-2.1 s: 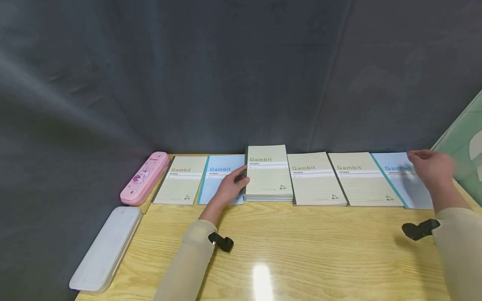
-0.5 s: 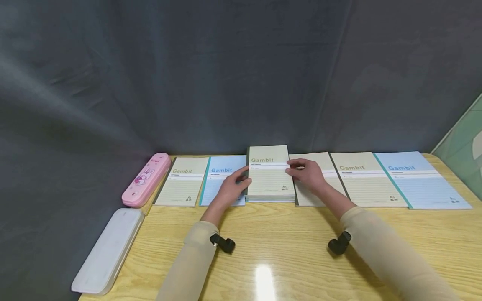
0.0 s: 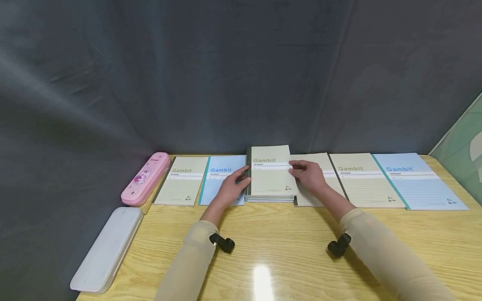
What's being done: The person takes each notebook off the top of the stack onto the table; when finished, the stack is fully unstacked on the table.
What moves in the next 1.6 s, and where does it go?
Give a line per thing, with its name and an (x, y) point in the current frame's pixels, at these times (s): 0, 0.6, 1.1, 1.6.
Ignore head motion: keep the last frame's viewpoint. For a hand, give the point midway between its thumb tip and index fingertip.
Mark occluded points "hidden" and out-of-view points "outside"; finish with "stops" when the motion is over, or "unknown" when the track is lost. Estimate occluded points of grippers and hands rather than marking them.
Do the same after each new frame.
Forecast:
beige Gambit notebook: (273, 171) (276, 172) (290, 173) (320, 175)
right hand: (296, 167) (298, 168) (311, 167) (342, 171)

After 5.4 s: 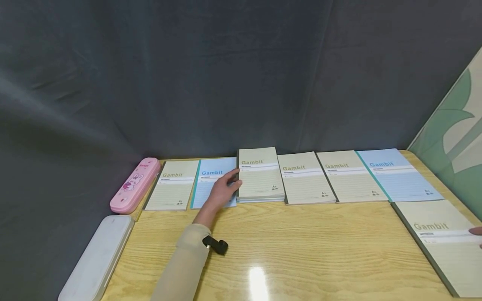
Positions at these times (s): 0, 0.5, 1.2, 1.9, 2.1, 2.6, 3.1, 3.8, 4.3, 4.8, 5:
beige Gambit notebook: (261, 172) (261, 172) (261, 172) (261, 172) (261, 172) (261, 172) (261, 172) (266, 172) (276, 175) (299, 181) (312, 188)

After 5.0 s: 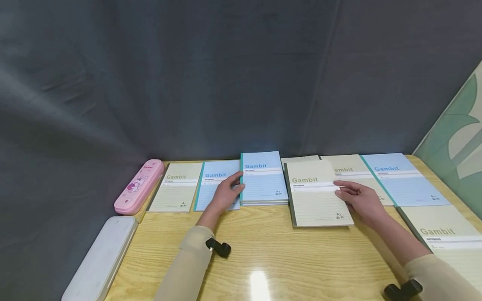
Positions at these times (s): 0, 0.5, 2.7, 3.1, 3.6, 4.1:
beige Gambit notebook: (317, 191) (345, 213) (398, 250) stops
right hand: (339, 187) (365, 208) unknown

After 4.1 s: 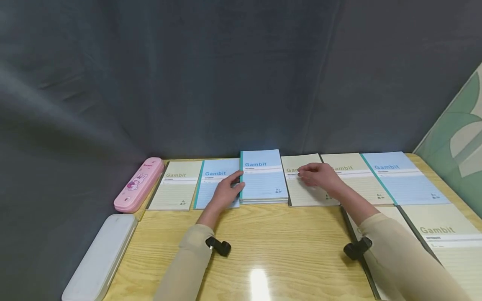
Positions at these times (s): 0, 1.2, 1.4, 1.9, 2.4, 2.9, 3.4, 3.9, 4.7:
blue Gambit notebook: (264, 174) (268, 174) (269, 176) (275, 176) (279, 176) (292, 185) (307, 199) (318, 220) (330, 246)
right hand: (305, 172) (289, 170) (290, 171) (296, 172) (300, 172) (313, 182) (329, 194) (340, 216) (353, 242)

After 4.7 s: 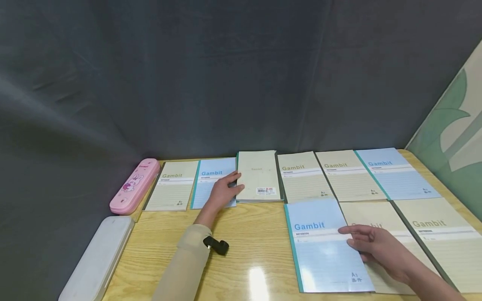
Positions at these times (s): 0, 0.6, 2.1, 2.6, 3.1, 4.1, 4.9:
beige notebook with barcode label: (258, 174) (258, 174) (258, 174) (259, 173) (262, 174) (272, 199) (265, 241)
right hand: (348, 237) (351, 236) (280, 176) (280, 173) (285, 173) (294, 193) (288, 234)

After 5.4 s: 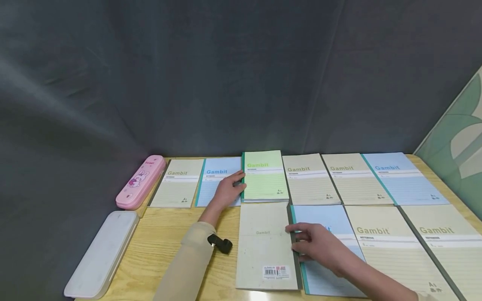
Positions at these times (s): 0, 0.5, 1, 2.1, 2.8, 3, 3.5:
right hand: (295, 239) (302, 205) (291, 174) (287, 174) stops

